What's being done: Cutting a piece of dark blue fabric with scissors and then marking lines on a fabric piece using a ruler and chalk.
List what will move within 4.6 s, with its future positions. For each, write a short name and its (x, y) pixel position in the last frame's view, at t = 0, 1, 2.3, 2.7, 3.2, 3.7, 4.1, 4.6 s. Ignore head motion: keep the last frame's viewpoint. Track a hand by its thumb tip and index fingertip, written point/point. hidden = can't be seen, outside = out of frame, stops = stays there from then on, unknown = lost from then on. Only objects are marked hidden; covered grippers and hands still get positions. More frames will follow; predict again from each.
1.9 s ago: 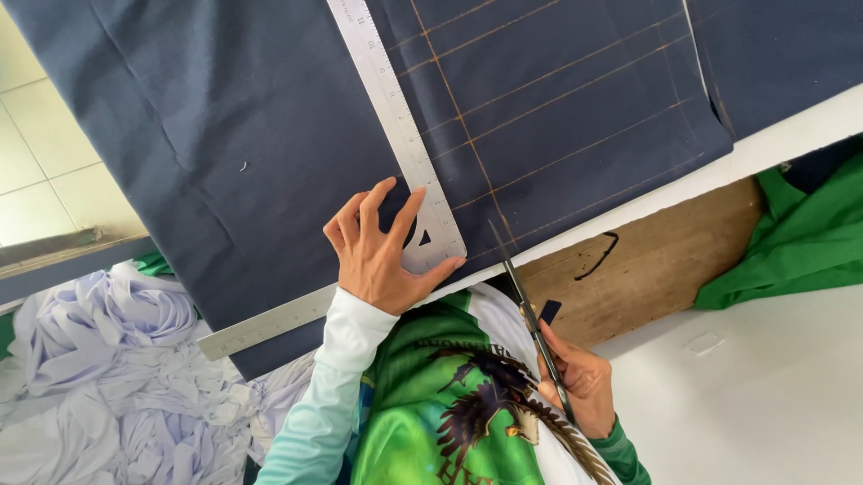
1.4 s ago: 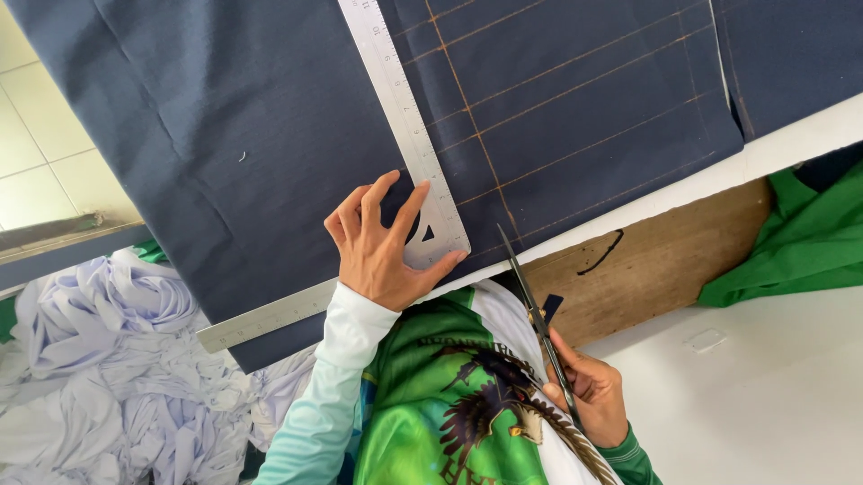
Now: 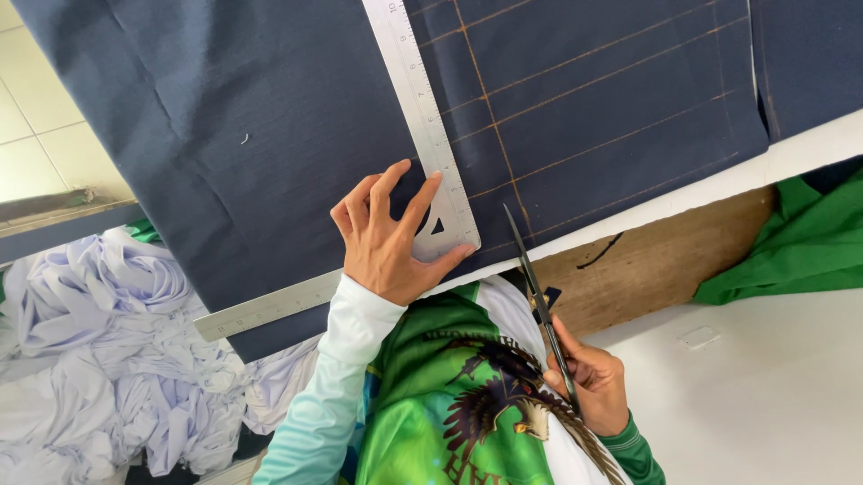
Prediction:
black tailor's scissors: (542, 304) (535, 276) (519, 235) (513, 219) (509, 201) (505, 179) (500, 154) (487, 131)
left hand: (476, 244)/(440, 179) (473, 243)/(437, 180) (467, 237)/(435, 180) (466, 234)/(434, 179) (465, 233)/(436, 177) (461, 231)/(434, 177) stops
right hand: (542, 375)/(559, 320) (539, 344)/(550, 292) (525, 309)/(534, 252) (515, 294)/(530, 238) (512, 276)/(526, 218) (510, 258)/(524, 196) (507, 245)/(519, 175) (495, 219)/(509, 152)

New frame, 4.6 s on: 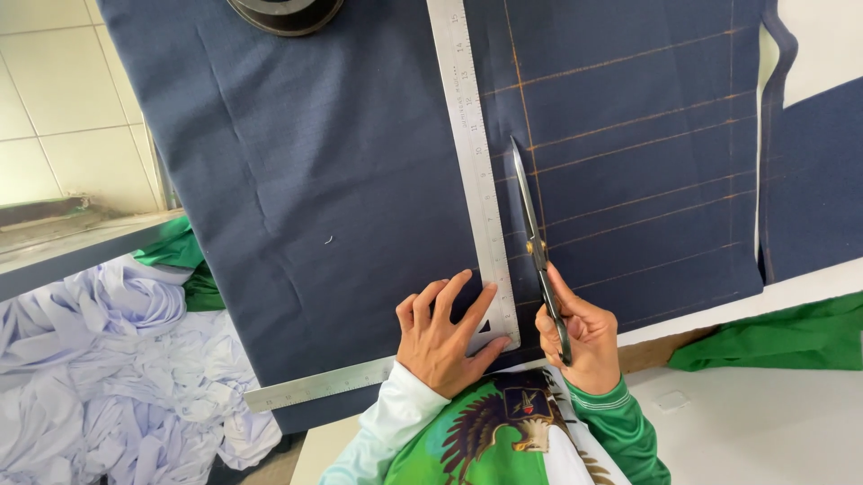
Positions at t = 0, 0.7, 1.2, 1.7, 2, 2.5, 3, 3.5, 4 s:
black tailor's scissors: (537, 248) (536, 222) (534, 203) (531, 189) (527, 183) (565, 294) (776, 335) (785, 276) (862, 92)
left hand: (507, 334)/(492, 289) (510, 331)/(492, 287) (511, 331)/(492, 285) (510, 333)/(493, 285) (511, 335)/(494, 287) (510, 338)/(497, 294) (574, 298)/(562, 288) (692, 176)/(688, 136) (693, 169)/(676, 124)
right hand: (539, 328)/(553, 268) (538, 296)/(548, 241) (538, 280)/(549, 223) (535, 265)/(545, 211) (525, 254)/(540, 200) (574, 356)/(573, 306) (774, 404)/(782, 351) (797, 345)/(801, 291) outside

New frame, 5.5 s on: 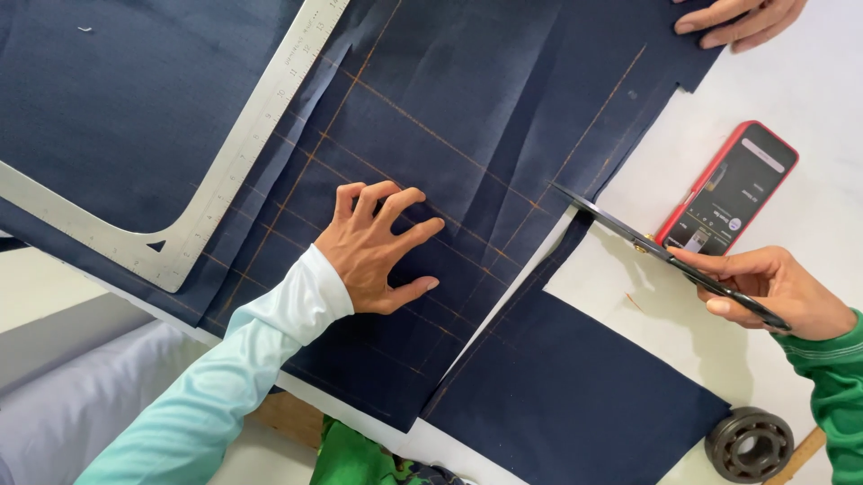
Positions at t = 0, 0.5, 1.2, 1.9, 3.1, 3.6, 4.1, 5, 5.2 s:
black tailor's scissors: (645, 245) (647, 240) (648, 241) (615, 223) (576, 199) (560, 183) (547, 168) (510, 138) (498, 135)
right hand: (705, 304)/(673, 257) (708, 295)/(673, 248) (709, 300)/(674, 251) (671, 287)/(639, 236) (626, 259)/(599, 206) (611, 245)/(584, 192) (597, 227)/(570, 177) (564, 197)/(540, 146) (549, 196)/(526, 143)

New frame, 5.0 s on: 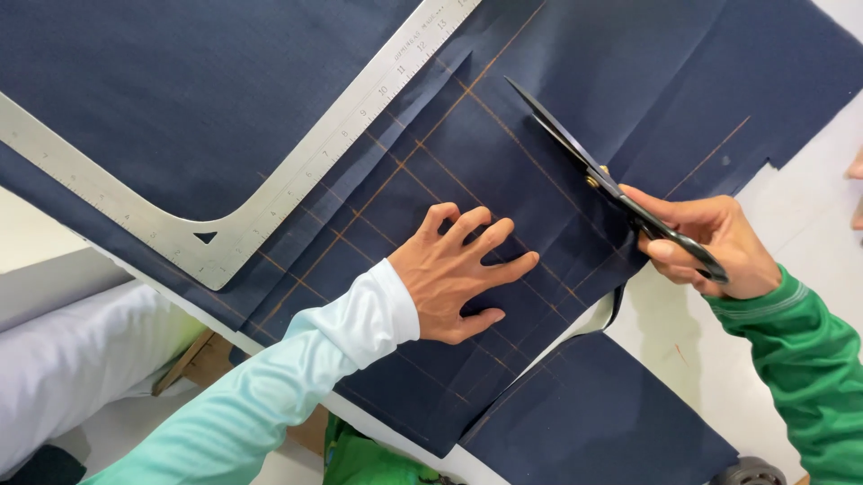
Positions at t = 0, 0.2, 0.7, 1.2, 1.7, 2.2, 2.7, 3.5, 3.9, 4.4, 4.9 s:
black tailor's scissors: (599, 178) (587, 172) (576, 152) (571, 143) (660, 357) (691, 428) (676, 456) outside outside outside outside
dark blue fabric piece with chalk grid: (452, 263) (452, 263) (452, 263) (452, 263) (452, 263) (474, 305) (458, 325) (458, 267) (466, 286) (479, 306) (518, 330)
left hand: (500, 314)/(529, 257) (500, 315)/(529, 258) (501, 313)/(528, 256) (499, 312)/(526, 256) (502, 321)/(536, 270) (544, 358)/(572, 307) (514, 367)/(528, 319) (521, 299)/(509, 246) (477, 369)/(510, 335) (485, 392)/(523, 360) (500, 410)/(556, 399)
right hand: (651, 250)/(627, 191) (636, 247)/(613, 185) (629, 229)/(605, 166) (622, 221)/(599, 158) (603, 408)/(663, 376) (622, 437)/(683, 432) (610, 468)/(665, 455) outside outside outside outside

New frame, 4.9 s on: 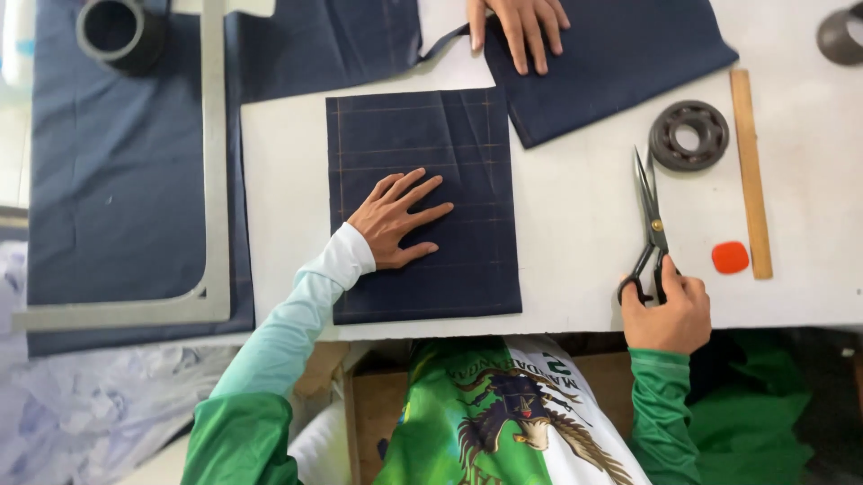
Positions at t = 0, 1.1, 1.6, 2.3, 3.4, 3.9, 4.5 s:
dark blue fabric piece with chalk grid: (422, 205) (435, 163) (493, 191) (497, 210) (481, 219) stops
left hand: (435, 248)/(452, 207) outside (327, 301)/(325, 291) (391, 159)/(381, 135) (378, 169)/(367, 167) (371, 169)/(363, 170) (368, 172)/(364, 165)
right hand: (634, 283)/(668, 259) (534, 126)/(558, 124) (600, 183)/(614, 180) (621, 206)/(633, 218) (589, 233)/(612, 232) (597, 232)/(615, 229) (600, 243)/(618, 232)

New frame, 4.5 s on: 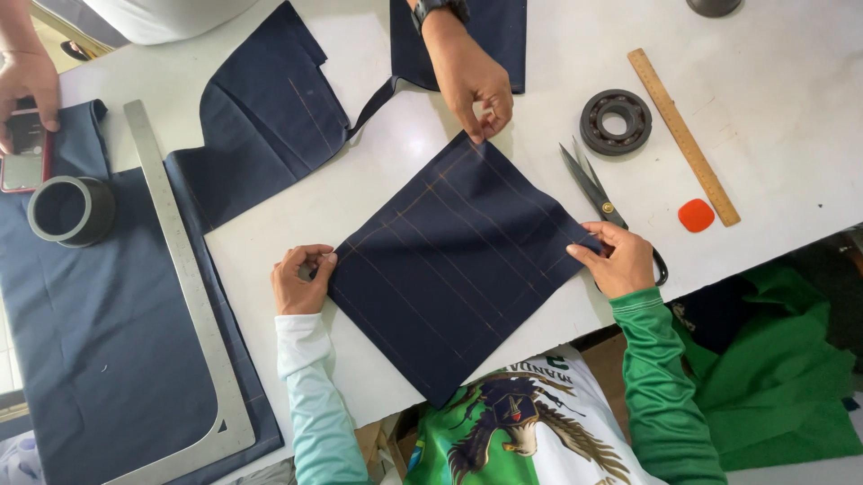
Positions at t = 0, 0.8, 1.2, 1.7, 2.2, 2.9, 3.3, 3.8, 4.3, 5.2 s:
black tailor's scissors: (608, 209) (608, 209) (608, 209) (608, 209) (608, 209) (608, 209) (606, 211) (619, 170) (613, 167) (613, 167)
dark blue fabric piece with chalk grid: (458, 264) (454, 264) (456, 260) (448, 257) (441, 259) (439, 263) (452, 258) (418, 263) (413, 246) (392, 241)
left hand: (335, 256)/(329, 251) (326, 260)/(325, 256) (328, 254)/(322, 252) (293, 332)/(292, 329) (362, 327)/(330, 304) (332, 301)/(314, 285) (370, 308)/(367, 281) (415, 363)/(381, 340) (414, 291)/(397, 258) (490, 294)/(491, 281)
right hand: (570, 245)/(582, 229) (571, 245)/(583, 228) (576, 244)/(586, 228) (581, 243)/(590, 230) (583, 241)/(590, 228) (594, 231)/(597, 222) (614, 248)/(613, 228) (632, 205)/(630, 188) (680, 220)/(685, 196) (716, 202)/(725, 186)

